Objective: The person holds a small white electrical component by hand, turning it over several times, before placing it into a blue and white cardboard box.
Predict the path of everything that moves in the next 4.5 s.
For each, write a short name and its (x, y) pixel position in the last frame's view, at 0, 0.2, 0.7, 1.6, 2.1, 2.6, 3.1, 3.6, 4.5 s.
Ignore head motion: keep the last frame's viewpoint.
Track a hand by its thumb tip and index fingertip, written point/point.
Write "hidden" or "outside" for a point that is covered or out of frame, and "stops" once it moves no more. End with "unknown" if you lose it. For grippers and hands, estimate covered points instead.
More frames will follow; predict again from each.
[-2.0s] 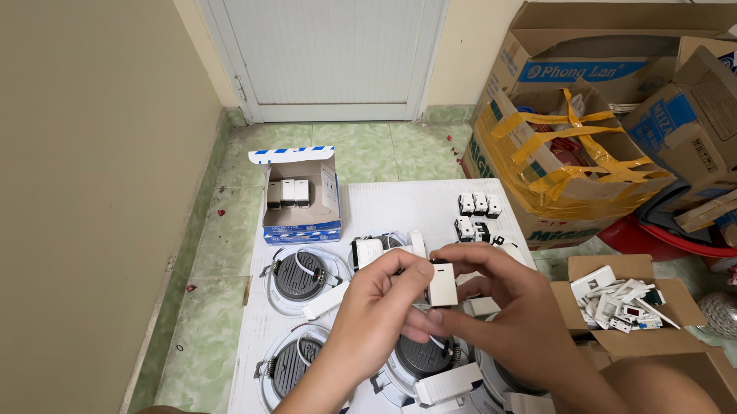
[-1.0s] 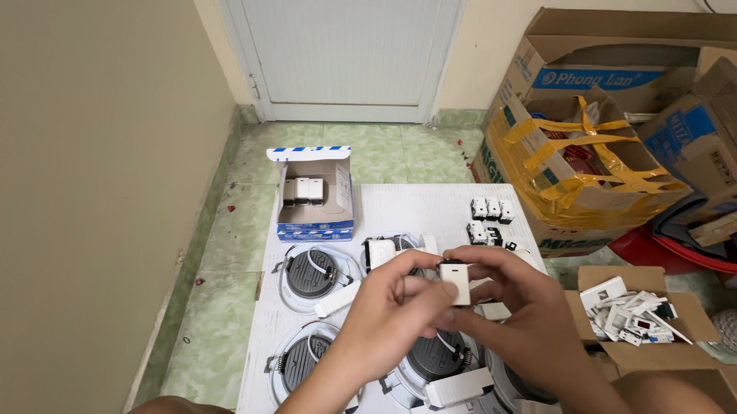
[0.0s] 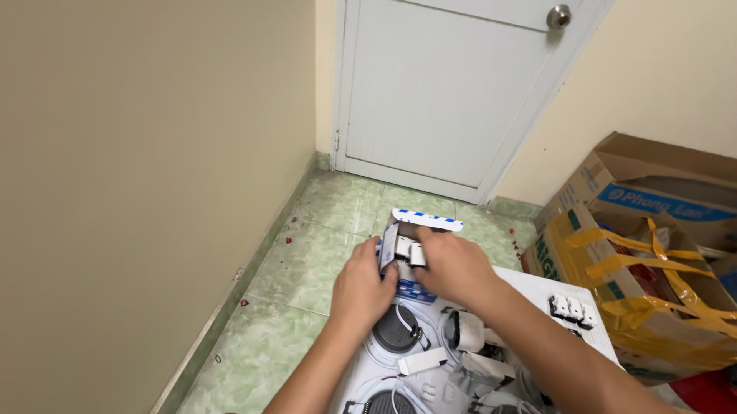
small white switch module: (561, 330) (561, 330) (561, 330) (561, 330) (561, 330) (550, 343) (538, 357) (553, 355) (558, 356)
left hand: (394, 266)/(377, 238) (384, 268)/(384, 246) (383, 267)/(383, 246) (390, 270)/(383, 246) (410, 279)/(400, 267) (479, 331)/(475, 322) (565, 383)/(568, 331) (571, 379)/(567, 327) (594, 379)/(583, 333)
right hand: (418, 274)/(421, 244) (433, 270)/(433, 246) (434, 266)/(437, 249) (483, 233)/(482, 230) (565, 326)/(561, 308) (560, 329)/(544, 305) (561, 339)/(540, 354) (566, 377)/(555, 340) (572, 385)/(565, 339)

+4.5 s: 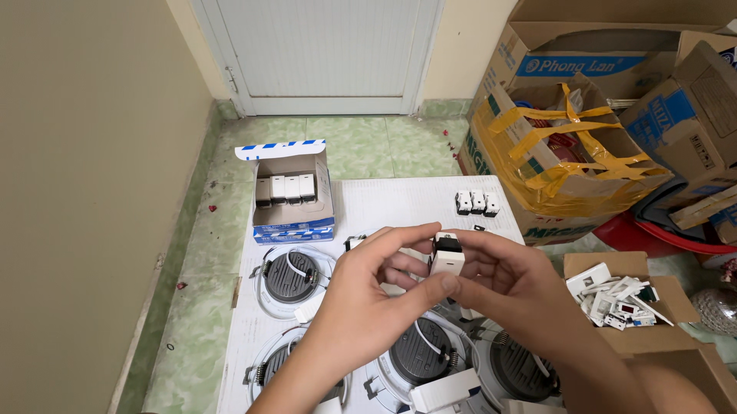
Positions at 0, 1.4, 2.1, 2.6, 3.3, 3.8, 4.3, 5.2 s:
left hand: (451, 281)/(446, 231) (454, 289)/(445, 230) (452, 278)/(442, 233) (460, 291)/(454, 245) (452, 287)/(448, 232) (462, 296)/(446, 241) (445, 282)/(436, 243) (446, 283)/(435, 242)
right hand: (452, 285)/(446, 239) (467, 281)/(451, 237) (453, 287)/(451, 243) (471, 272)/(453, 253) (451, 294)/(450, 231) (447, 292)/(451, 242) (442, 296)/(449, 240) (442, 292)/(450, 236)

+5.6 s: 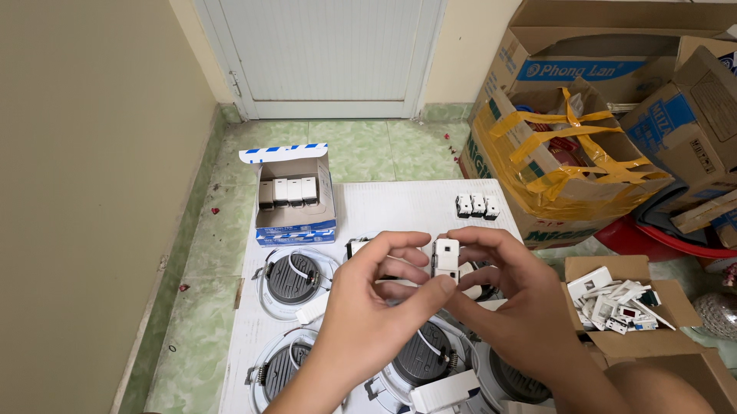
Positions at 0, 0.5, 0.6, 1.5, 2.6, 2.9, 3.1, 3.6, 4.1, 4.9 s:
small white switch module: (446, 261) (441, 264) (444, 265) (448, 269) (439, 272) (433, 280) (436, 277) (425, 273) (295, 209) (327, 185)
left hand: (451, 282)/(434, 244) (444, 282)/(432, 248) (444, 282)/(435, 249) (423, 276)/(436, 261) (437, 293)/(434, 265) (424, 255)/(429, 272) (430, 273)/(433, 268) (427, 291)/(415, 263) (336, 261)/(345, 247) (311, 254)/(307, 218)
right hand: (444, 288)/(451, 241) (443, 292)/(449, 240) (440, 294)/(448, 238) (434, 303)/(445, 245) (432, 304)/(439, 247) (425, 308)/(431, 252) (423, 311)/(434, 251) (435, 300)/(419, 251) (295, 230)/(282, 195) (337, 199)/(336, 182)

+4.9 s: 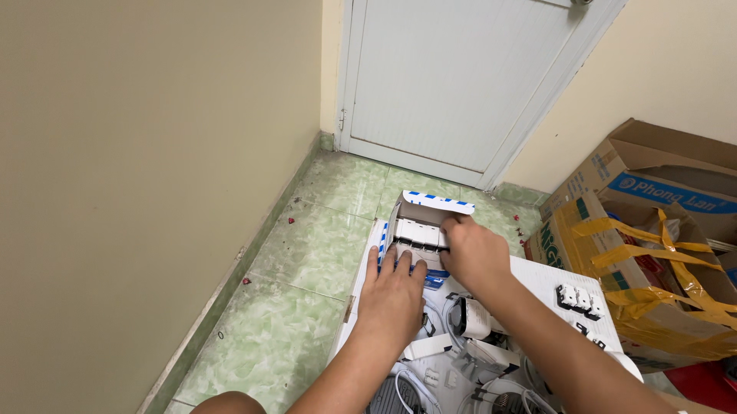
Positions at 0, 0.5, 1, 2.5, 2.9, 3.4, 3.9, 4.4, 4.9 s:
small white switch module: (567, 297) (567, 297) (567, 297) (569, 296) (560, 285) (578, 359) (579, 354) (580, 355) (582, 360)
left hand: (415, 297)/(421, 263) (418, 298)/(420, 266) (417, 298)/(420, 260) (466, 318)/(469, 296) (506, 335)/(508, 318) (603, 388)/(607, 332) (606, 384)/(605, 328) (612, 382)/(611, 328) (611, 392)/(616, 341)
right hand: (449, 254)/(451, 239) (430, 247)/(452, 240) (417, 244)/(450, 244) (573, 309)/(561, 280) (568, 291)/(559, 270) (595, 335)/(557, 348) (593, 379)/(576, 340) (589, 387)/(584, 332) (605, 368)/(568, 354)

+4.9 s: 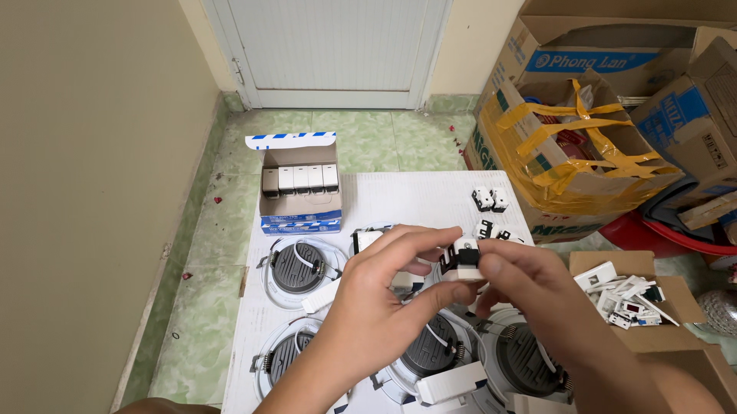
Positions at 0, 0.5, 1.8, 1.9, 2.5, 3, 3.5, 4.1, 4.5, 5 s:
left hand: (465, 291)/(465, 236) (475, 292)/(457, 229) (459, 283)/(457, 234) (461, 283)/(457, 234) (462, 288)/(465, 240) (457, 283)/(454, 230) (458, 291)/(460, 232) (452, 282)/(446, 243) (448, 283)/(444, 239) (468, 291)/(441, 237)
right hand: (483, 261)/(455, 257) (471, 285)/(458, 234) (460, 293)/(461, 240) (464, 290)/(461, 241) (475, 281)/(458, 248) (459, 292)/(454, 236) (455, 296)/(461, 233) (449, 294)/(457, 237) (447, 297)/(457, 240) (458, 289)/(460, 238)

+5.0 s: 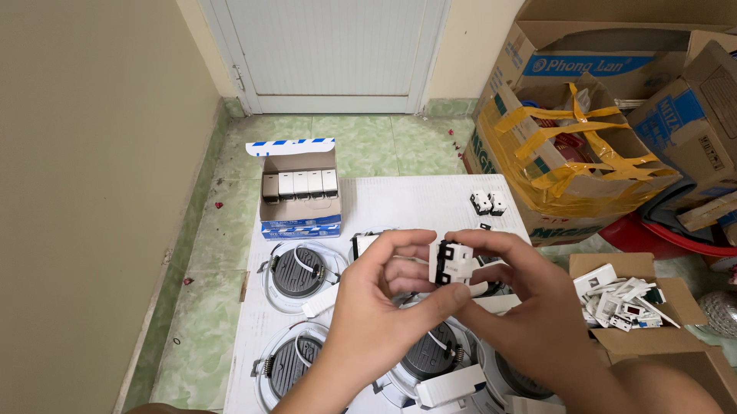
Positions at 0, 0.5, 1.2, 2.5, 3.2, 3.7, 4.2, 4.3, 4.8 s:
small white switch module: (450, 263) (453, 265) (447, 262) (452, 273) (448, 272) (441, 277) (446, 272) (444, 273) (321, 229)
left hand: (465, 293)/(438, 239) (457, 285)/(441, 244) (446, 282)/(434, 245) (437, 274)/(446, 265) (445, 289)/(440, 264) (434, 262)/(438, 268) (442, 293)/(439, 261) (441, 292)/(437, 260) (281, 244)/(278, 245)
right hand: (456, 291)/(457, 241) (448, 293)/(460, 243) (445, 292)/(451, 235) (444, 303)/(450, 246) (438, 302)/(447, 246) (428, 311)/(439, 250) (439, 305)/(445, 248) (441, 303)/(444, 248) (327, 256)/(314, 214)

